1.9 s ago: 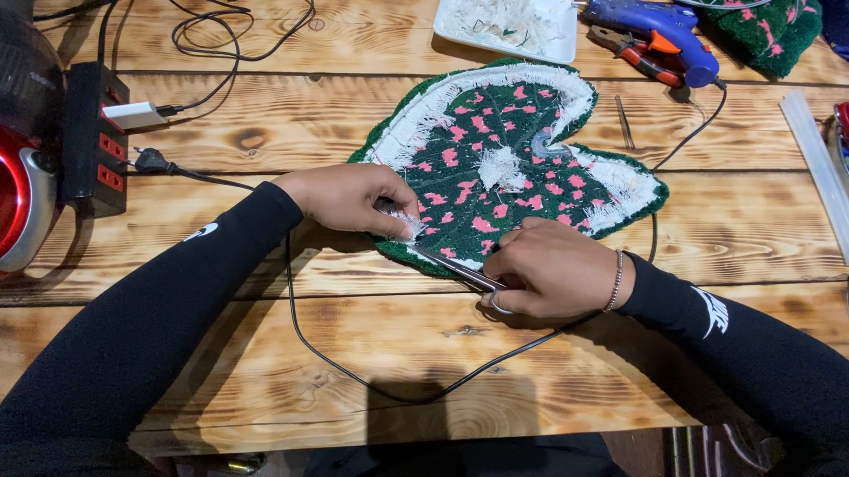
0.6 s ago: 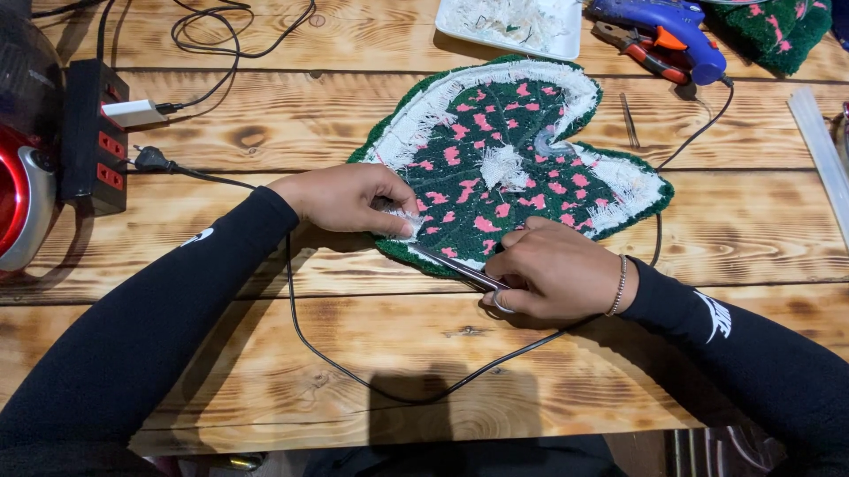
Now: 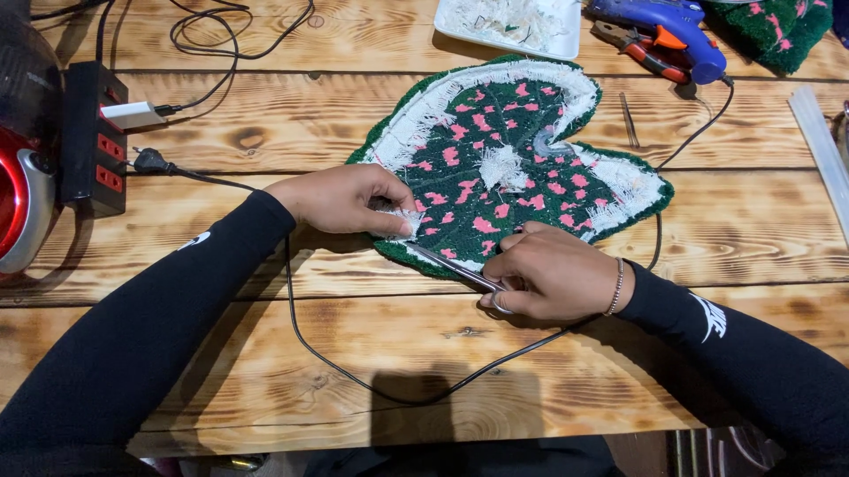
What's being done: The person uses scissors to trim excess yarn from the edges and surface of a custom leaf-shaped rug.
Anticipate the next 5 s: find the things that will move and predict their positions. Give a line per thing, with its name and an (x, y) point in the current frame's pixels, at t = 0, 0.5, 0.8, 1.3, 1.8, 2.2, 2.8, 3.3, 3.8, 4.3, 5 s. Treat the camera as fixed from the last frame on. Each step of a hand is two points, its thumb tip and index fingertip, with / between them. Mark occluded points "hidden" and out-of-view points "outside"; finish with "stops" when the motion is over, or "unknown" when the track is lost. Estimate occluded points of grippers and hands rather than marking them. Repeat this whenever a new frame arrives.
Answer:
metal scissors: (464, 272) (464, 271) (462, 270) (461, 267) (459, 266) (469, 258) (506, 252) (519, 243) (573, 161) (497, 243) (525, 294)
green and pink leaf-shaped rug: (500, 168) (501, 168) (499, 167) (499, 167) (499, 167) (500, 168) (503, 167) (503, 167) (499, 171) (500, 178) (516, 190)
tuft of white threads: (410, 221) (411, 221) (411, 220) (410, 220) (411, 219) (414, 210) (487, 153) hidden hidden hidden hidden
left hand: (408, 236)/(410, 229) (410, 235)/(409, 231) (409, 234)/(409, 231) (409, 233)/(408, 230) (410, 229)/(412, 225) (415, 219)/(416, 218) (487, 164)/(485, 155) (426, 173)/(436, 150) (401, 134)/(392, 120) (381, 177)/(385, 149) (432, 279)/(433, 269)
right hand: (484, 309)/(513, 299) (478, 308)/(508, 298) (480, 308)/(513, 292) (478, 302)/(494, 288) (473, 299)/(489, 287) (494, 299)/(524, 279) (526, 295)/(557, 273) (534, 282)/(565, 265) (570, 204)/(605, 202) (515, 285)/(527, 258) (563, 333)/(562, 310)

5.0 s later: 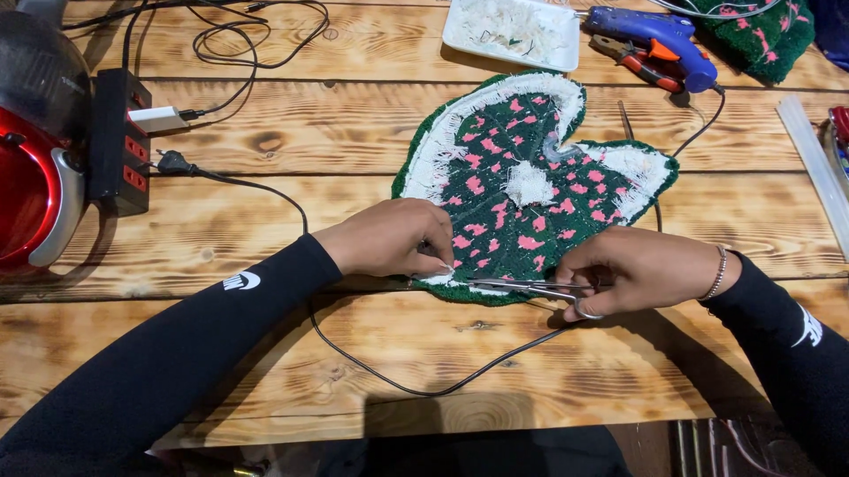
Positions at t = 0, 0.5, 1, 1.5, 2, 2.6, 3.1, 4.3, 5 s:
metal scissors: (533, 288) (517, 292) (516, 297) (514, 300) (515, 302) (512, 303) (509, 303) (504, 298) (506, 293)
right hand: (570, 323)/(569, 303) (549, 328)/(556, 310) (544, 332)/(548, 321) (540, 337)/(547, 327) (535, 344)/(551, 326) (543, 339)/(548, 322) (537, 337)/(536, 323) (525, 333)/(545, 313) (535, 322)/(530, 307)

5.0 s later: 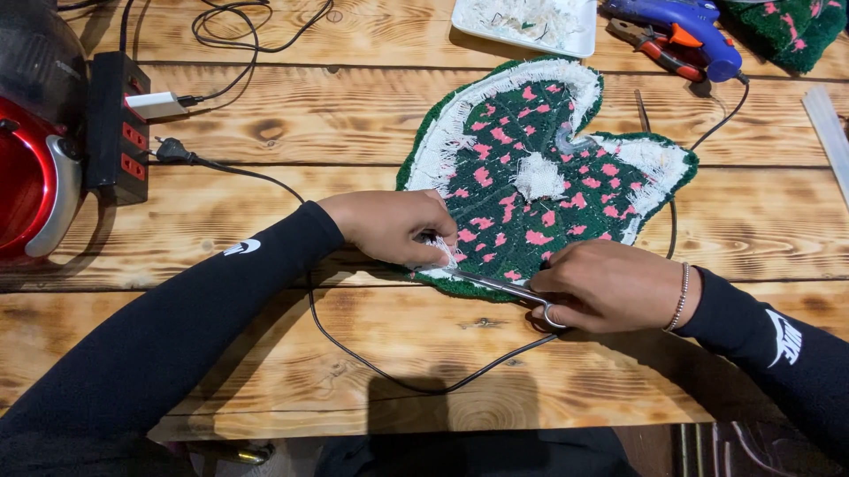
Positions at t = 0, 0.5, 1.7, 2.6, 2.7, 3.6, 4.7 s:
metal scissors: (513, 290) (512, 285) (502, 289) (549, 278) (558, 277) (513, 285) (492, 291)
tuft of white threads: (444, 253) (443, 254) (442, 251) (490, 205) (512, 192) hidden hidden
left hand: (445, 265)/(444, 256) (442, 265)/(441, 257) (442, 263)/(443, 254) (492, 211)/(487, 203) (515, 202)/(512, 192) (419, 275)/(423, 266) (426, 264)/(423, 258)
right hand: (543, 321)/(538, 305) (536, 318)/(554, 293) (523, 321)/(551, 306) (578, 319)/(611, 298) (590, 319)/(616, 301) (545, 325)/(569, 306) (515, 325)/(540, 314)

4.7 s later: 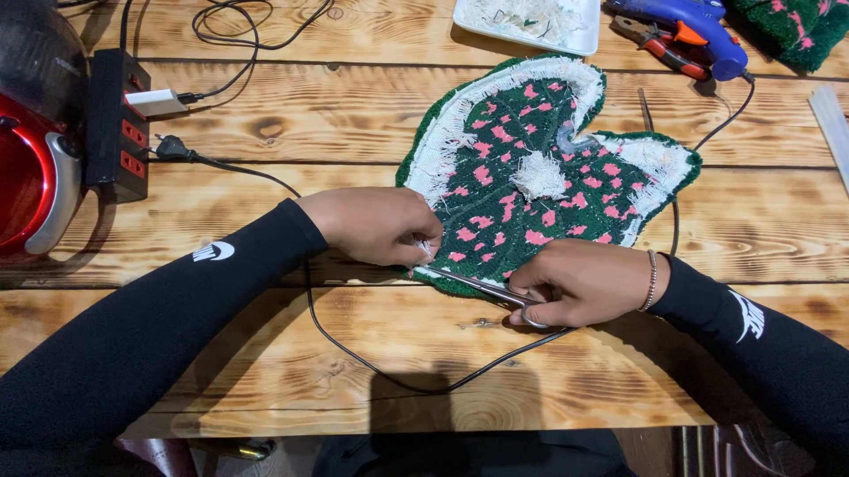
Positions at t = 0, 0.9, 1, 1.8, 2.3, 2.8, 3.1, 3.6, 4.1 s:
metal scissors: (491, 289) (487, 285) (488, 285) (482, 282) (483, 281) (477, 279) (477, 279) (473, 277) (533, 266)
tuft of white threads: (426, 248) (422, 246) (423, 246) (421, 243) (421, 242) (421, 241) (420, 241) (421, 237) (456, 209)
left hand: (425, 262)/(422, 255) (424, 258)/(422, 252) (424, 259)/(424, 251) (426, 258)/(421, 250) (425, 257)/(422, 247) (426, 256)/(421, 248) (423, 256)/(420, 248) (427, 251)/(422, 247) (468, 220)/(465, 216)
right hand: (513, 323)/(539, 312) (508, 317)/(538, 307) (509, 319)/(534, 307) (503, 318)/(532, 299) (506, 314)/(547, 293) (501, 308)/(536, 291) (501, 309)/(539, 288) (501, 306)/(530, 292) (558, 301)/(600, 273)

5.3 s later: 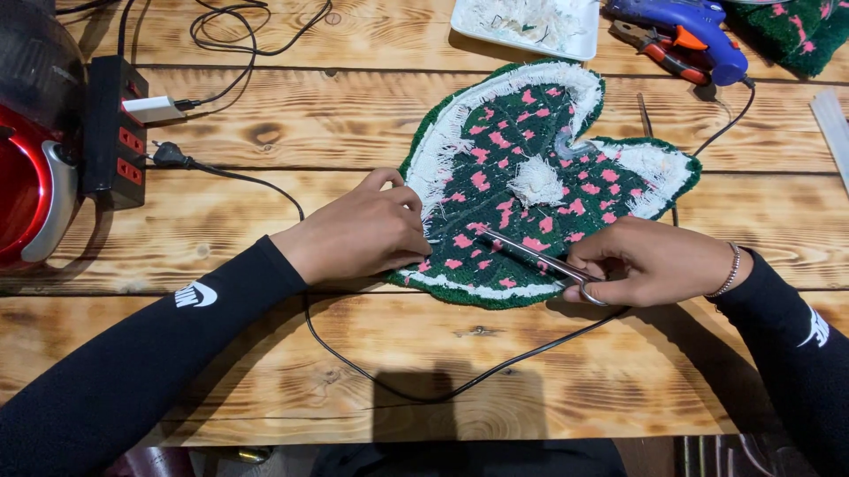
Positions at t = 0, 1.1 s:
metal scissors: (547, 261) (588, 242)
left hand: (419, 268)/(418, 262) (515, 171)/(501, 160)
right hand: (577, 295)/(613, 280) (624, 282)/(661, 275)

